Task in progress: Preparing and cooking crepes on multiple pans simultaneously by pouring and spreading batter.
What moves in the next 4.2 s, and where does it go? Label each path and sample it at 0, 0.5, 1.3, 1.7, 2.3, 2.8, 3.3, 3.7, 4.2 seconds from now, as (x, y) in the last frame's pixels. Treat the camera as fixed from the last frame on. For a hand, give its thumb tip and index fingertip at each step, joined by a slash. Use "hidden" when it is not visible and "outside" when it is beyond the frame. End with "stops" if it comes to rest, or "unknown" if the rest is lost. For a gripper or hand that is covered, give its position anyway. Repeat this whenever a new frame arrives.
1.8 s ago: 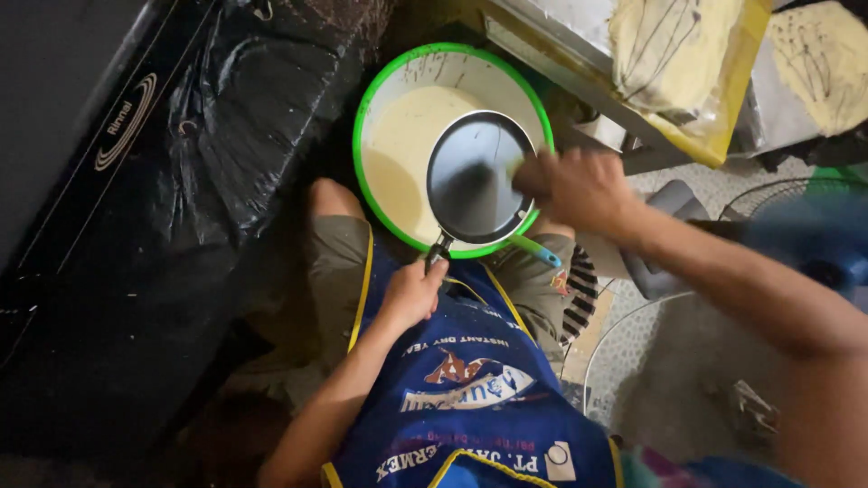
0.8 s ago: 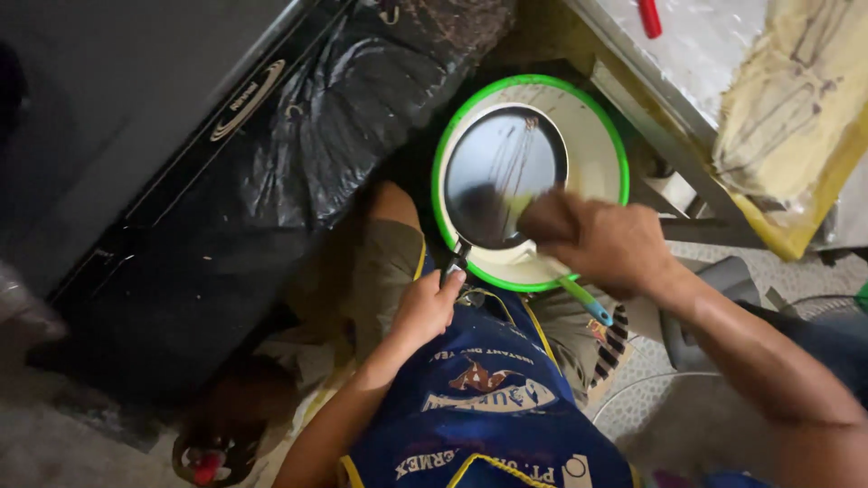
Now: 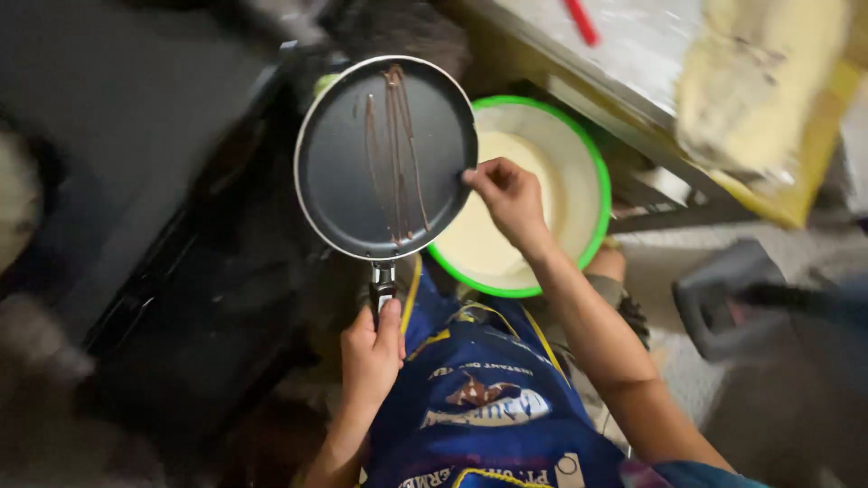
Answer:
green frying pan with black handle: (387, 157) (538, 182) (478, 187) (488, 187) (469, 159) (519, 156) (527, 202) (539, 192) (537, 189)
ladle with green handle: (565, 285) (565, 285) (605, 246) (573, 230) (569, 178) (563, 213) (574, 207) (599, 208) (583, 213)
left hand: (392, 304)/(393, 332) (483, 297)/(478, 318) (424, 256)/(401, 266) (439, 243)/(429, 260) (432, 236)/(434, 256) (482, 226)/(482, 247) (475, 255)/(462, 271) (483, 269)/(475, 286) (479, 262)/(472, 279)
right hand: (466, 179)/(475, 177) (650, 332)/(645, 305) (659, 268)/(655, 268) (635, 287)/(642, 257) (623, 243)/(627, 214) (616, 278)/(621, 250) (605, 267)/(619, 246) (642, 281)/(651, 252) (627, 281)/(634, 252)

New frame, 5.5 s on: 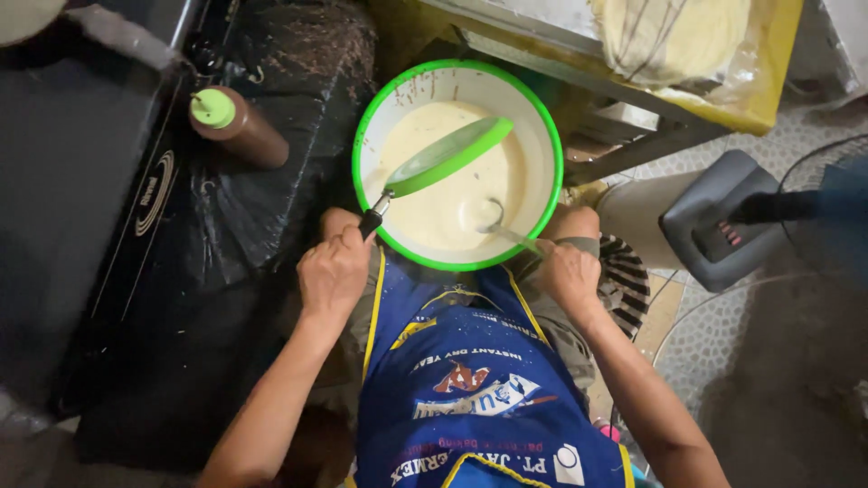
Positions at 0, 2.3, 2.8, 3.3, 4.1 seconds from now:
green frying pan with black handle: (449, 156) hidden hidden hidden outside
dark frying pan with taped handle: hidden outside outside outside (92, 219)
ladle with green handle: (515, 237) (541, 242) stops
right hand: (545, 262)/(537, 250) (715, 39)/outside (716, 31)/outside outside (297, 185)/(320, 140)

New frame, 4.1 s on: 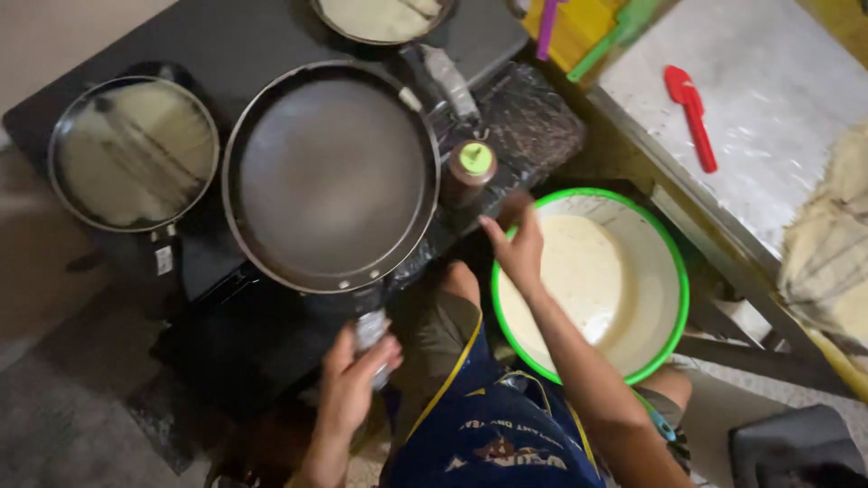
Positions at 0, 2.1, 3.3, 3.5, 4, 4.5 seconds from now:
dark frying pan with taped handle: (332, 176) (425, 224) (586, 266) (572, 244) (604, 234) (638, 303)
ladle with green handle: (656, 418) hidden (660, 330) (682, 307) (670, 324) (682, 323)
left hand: (396, 342)/(389, 329) (421, 369)/(422, 351) (529, 307)/(511, 315) (525, 294)/(512, 310) (558, 331)/(552, 338) (573, 350)/(552, 358)
right hand: (474, 229)/(511, 205) (508, 250)/(516, 220) (714, 413)/(726, 383) (730, 393)/(744, 366) (725, 418)/(737, 390) (710, 402)/(730, 382)

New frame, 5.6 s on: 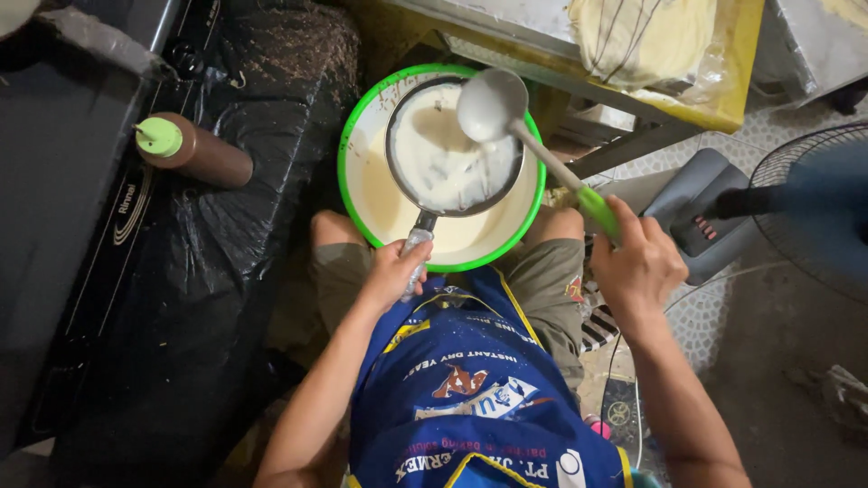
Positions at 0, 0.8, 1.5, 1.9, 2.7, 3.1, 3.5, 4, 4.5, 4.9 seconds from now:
dark frying pan with taped handle: (454, 146) (448, 169) (402, 156) outside outside stops
dark frying pan with taped handle: (16, 14) (16, 14) (16, 14) outside outside outside outside outside (24, 272) (349, 200)
chocolate squeeze bottle with green cap: (195, 152) (195, 152) (195, 152) (195, 152) (195, 152) (195, 152) (195, 152) (195, 152) (195, 152) (403, 195)
ladle with green handle: (545, 157) (510, 231) (530, 239) stops
crepe with chocolate stripes: (14, 12) (14, 12) (14, 12) outside outside outside outside outside stops
left hand: (430, 243)/(425, 259) (371, 240)/(357, 228) (407, 234)/(411, 261) (204, 102)/(227, 140) unknown
right hand: (608, 227)/(614, 198) (533, 245)/(520, 235) (256, 54)/(279, 97) outside (637, 89)/(637, 95) (667, 53)/outside outside (507, 11)/(531, 17) (194, 198)/(198, 94) (382, 242)/(388, 173)

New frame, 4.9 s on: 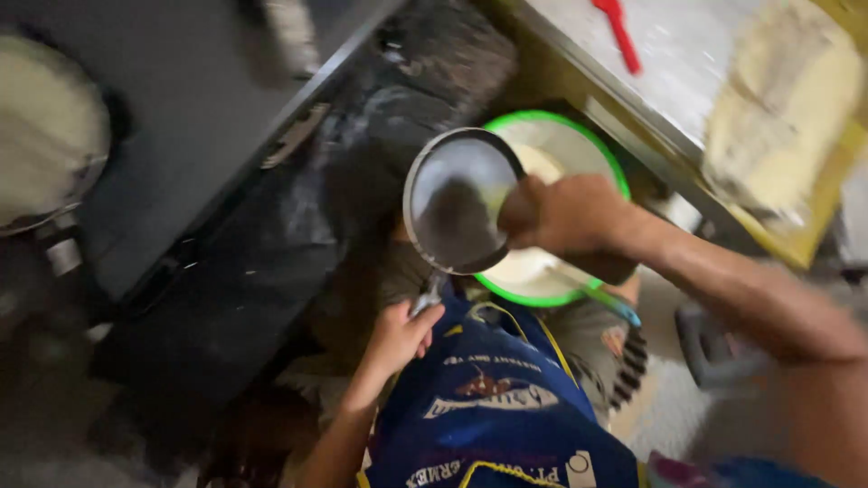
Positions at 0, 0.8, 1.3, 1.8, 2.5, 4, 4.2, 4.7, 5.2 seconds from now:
dark frying pan with taped handle: (465, 201) (554, 196) (222, 84) (518, 171) (536, 185) (574, 210) (579, 200) (604, 203) (554, 191)
chocolate squeeze bottle with green cap: (542, 217) (672, 235) (385, 93) stops
ladle with green handle: (594, 291) (594, 291) (594, 291) (579, 275) (638, 246) (614, 215) (655, 213) (661, 213) (603, 260)
left hand: (442, 306)/(430, 332) (496, 297)/(483, 315) (336, 261)/(322, 263) (460, 271)/(437, 284) (477, 241)/(462, 254) (516, 261)/(496, 273) (505, 275)/(488, 281) (521, 285)/(509, 294) (472, 258)/(444, 252)
right hand: (510, 250)/(530, 193) (630, 218)/(668, 203) (351, 124)/(398, 56) (596, 292)/(596, 295) (678, 294)/(677, 270) (626, 272)/(639, 248) (664, 277)/(679, 253) (676, 284)/(692, 258) (621, 298)/(632, 290)

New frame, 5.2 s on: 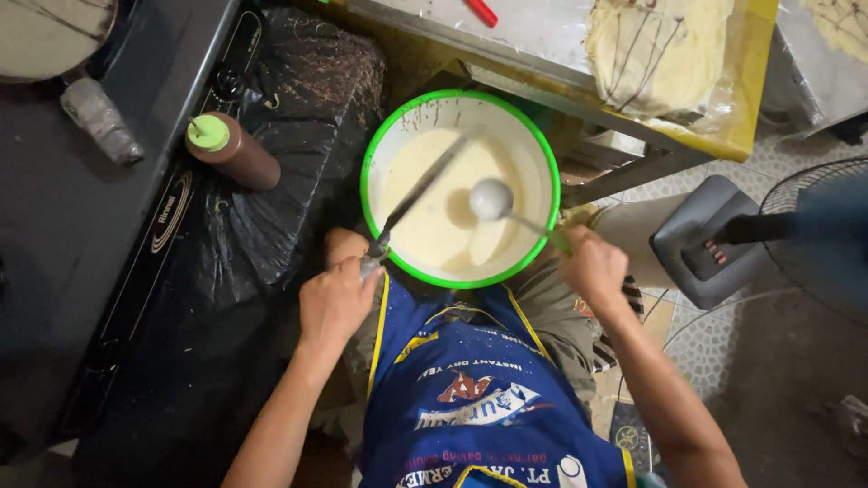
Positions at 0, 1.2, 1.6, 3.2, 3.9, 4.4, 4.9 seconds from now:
green frying pan with black handle: outside outside outside outside (103, 307) (366, 234) (462, 216)
dark frying pan with taped handle: (427, 183) (248, 238) outside hidden outside outside hidden
chocolate squeeze bottle with green cap: (233, 150) (233, 150) (233, 150) (233, 150) (233, 150) (413, 210) (526, 229)
ladle with green handle: (529, 224) (536, 271) stops
left hand: (381, 271)/(354, 274) (319, 346)/(324, 337) (84, 403)/(133, 400) (348, 276)/(336, 270) (230, 407)/(246, 415) (373, 335)/(382, 354) (444, 311)/(446, 332)
right hand: (560, 255)/(569, 243) outside outside (672, 54)/(701, 3) (259, 220)/(286, 155) (411, 238)/(421, 179) (522, 259)/(537, 210)

